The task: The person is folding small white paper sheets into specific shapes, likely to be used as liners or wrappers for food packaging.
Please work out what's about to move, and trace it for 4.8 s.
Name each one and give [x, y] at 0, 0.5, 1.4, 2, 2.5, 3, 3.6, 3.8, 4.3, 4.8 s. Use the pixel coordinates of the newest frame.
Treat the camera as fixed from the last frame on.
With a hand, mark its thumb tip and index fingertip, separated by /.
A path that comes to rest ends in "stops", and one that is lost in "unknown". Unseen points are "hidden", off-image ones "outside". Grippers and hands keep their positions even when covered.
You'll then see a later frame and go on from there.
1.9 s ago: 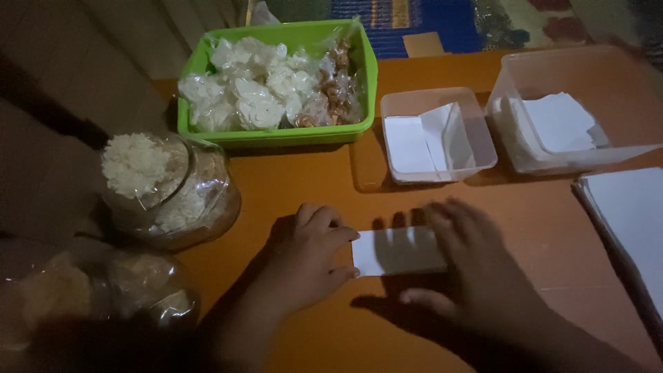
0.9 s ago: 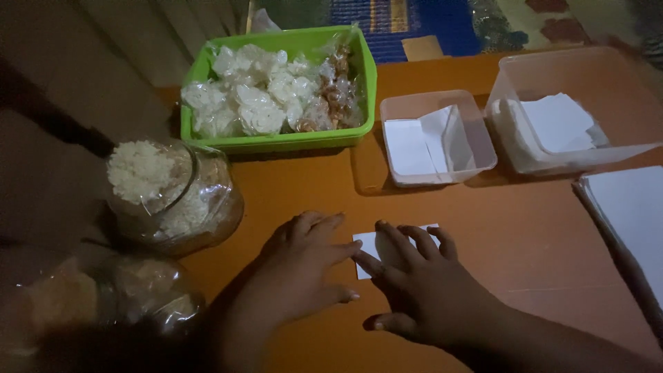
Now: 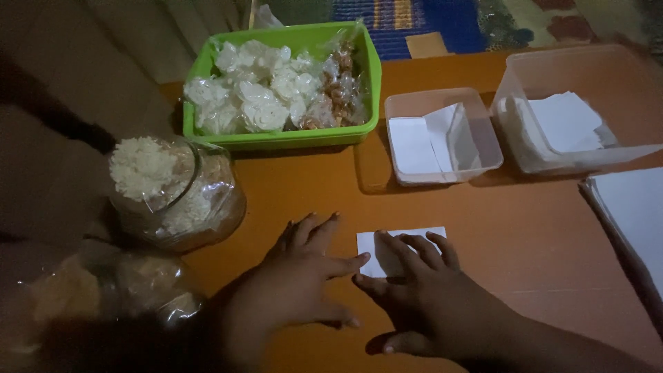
small folded white paper: [402, 253] [402, 254] [407, 253] [406, 252] [400, 240] [402, 240] [405, 253] [401, 257] [413, 250] [467, 115]
left hand: [354, 331]/[366, 261] [358, 320]/[367, 258] [369, 306]/[366, 246] [368, 305]/[367, 240] [391, 332]/[385, 252] [372, 249]/[361, 225] [373, 248]/[371, 236] [382, 248]/[381, 231] [384, 244]/[384, 238] [435, 118]/[419, 109]
right hand: [376, 355]/[357, 280] [377, 358]/[356, 282] [380, 346]/[364, 269] [431, 329]/[426, 260] [400, 358]/[397, 267] [437, 257]/[434, 244] [428, 252]/[417, 227] [420, 262]/[406, 241] [439, 250]/[430, 247] [487, 100]/[484, 111]

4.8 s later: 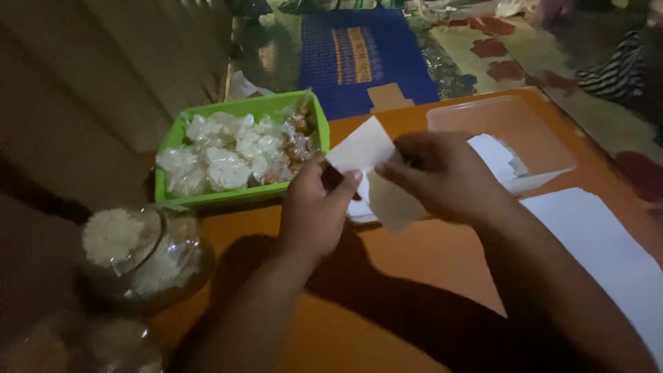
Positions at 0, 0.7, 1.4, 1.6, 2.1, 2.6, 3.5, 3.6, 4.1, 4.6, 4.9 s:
small folded white paper: [375, 171] [385, 166] [388, 173] [388, 174] [386, 173] [386, 173] [382, 172] [379, 175] [395, 181] stops
left hand: [351, 175]/[343, 167] [370, 163]/[371, 157] [374, 169]/[373, 169] [373, 169]/[374, 168] [367, 170]/[368, 170] [366, 172]/[368, 171] [370, 170]/[370, 168] [370, 168]/[373, 162] [435, 190]/[432, 173] [525, 285]/[530, 266] [575, 282]/[583, 259]
right hand: [383, 161]/[388, 166] [423, 171]/[417, 165] [428, 181]/[415, 173] [423, 185]/[407, 177] [412, 176]/[390, 172] [420, 186]/[406, 181] [396, 182]/[397, 181] [393, 176]/[393, 174] [444, 195]/[445, 197] [558, 285]/[555, 262] [595, 306]/[626, 267]

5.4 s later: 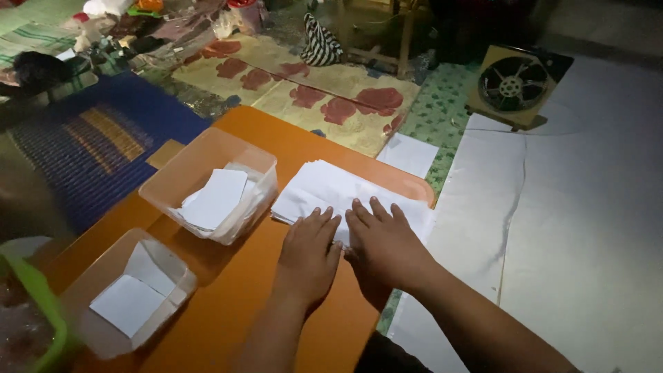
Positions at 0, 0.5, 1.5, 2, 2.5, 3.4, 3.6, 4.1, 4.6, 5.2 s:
long white paper sheet: [353, 207] [353, 208] [354, 219] [342, 226] [276, 290] outside outside outside outside outside
left hand: [340, 241]/[339, 219] [338, 238]/[335, 218] [296, 230]/[304, 224] [254, 221]/[253, 221] [146, 327]/[145, 327] outside outside outside outside outside
right hand: [347, 251]/[346, 215] [367, 231]/[357, 218] [394, 199]/[390, 188] [400, 188]/[404, 185] [320, 222]/[323, 232] [172, 345]/[177, 330] [182, 343]/[189, 331] [184, 324]/[182, 316] outside/[212, 371] outside/[198, 347]

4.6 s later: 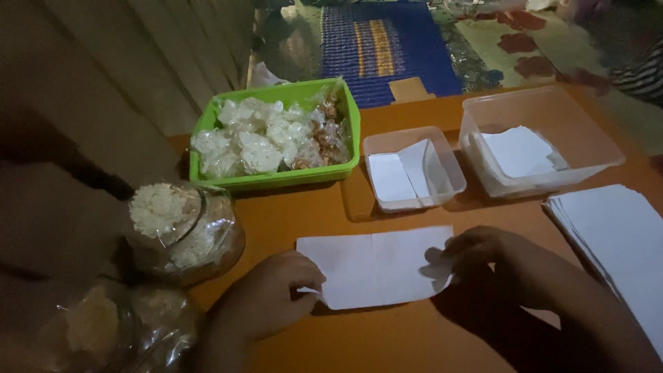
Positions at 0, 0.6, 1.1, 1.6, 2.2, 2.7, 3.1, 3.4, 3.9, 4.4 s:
left hand: [316, 295]/[323, 291] [346, 296]/[345, 269] [355, 307]/[352, 257] [344, 309]/[337, 250] [329, 316]/[320, 248] [385, 320]/[373, 262] [389, 313]/[377, 258] [380, 306]/[363, 249] [360, 311]/[338, 247] [350, 313]/[331, 249]
right hand: [458, 290]/[439, 270] [434, 298]/[422, 243] [428, 295]/[404, 256] [425, 308]/[417, 246] [440, 289]/[440, 235] [394, 313]/[381, 253] [388, 306]/[376, 254] [384, 305]/[383, 251] [398, 297]/[404, 239] [416, 288]/[424, 231]

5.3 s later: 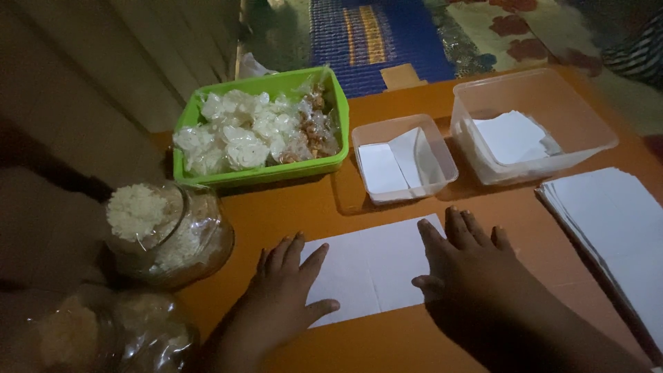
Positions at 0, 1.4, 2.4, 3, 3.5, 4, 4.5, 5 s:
left hand: [336, 305]/[324, 246] [306, 306]/[299, 246] [307, 305]/[297, 246] [310, 294]/[298, 245] [366, 305]/[355, 251] [356, 304]/[339, 244] [323, 320]/[316, 291] [308, 301]/[307, 299]
right hand: [420, 282]/[423, 222] [427, 293]/[434, 230] [430, 292]/[435, 236] [430, 286]/[433, 218] [388, 304]/[382, 247] [403, 303]/[399, 238] [427, 296]/[426, 293] [409, 293]/[433, 301]

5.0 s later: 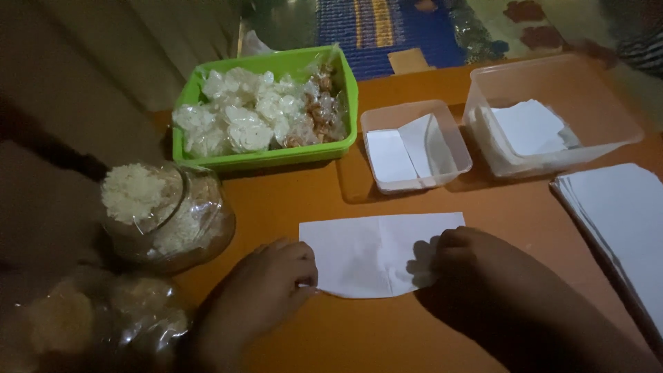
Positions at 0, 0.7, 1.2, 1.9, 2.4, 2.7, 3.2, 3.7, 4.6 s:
left hand: [313, 293]/[311, 290] [303, 277]/[300, 274] [299, 269]/[305, 250] [299, 276]/[298, 256] [298, 277]/[295, 261] [298, 279]/[299, 258] [298, 279]/[299, 257] [298, 280]/[297, 262] [386, 328]/[374, 261]
right hand: [419, 289]/[445, 298] [424, 288]/[429, 274] [425, 267]/[431, 242] [454, 248]/[447, 210] [449, 246]/[448, 206] [453, 245]/[449, 206] [447, 251]/[448, 208] [453, 244]/[449, 207] [414, 279]/[395, 240]

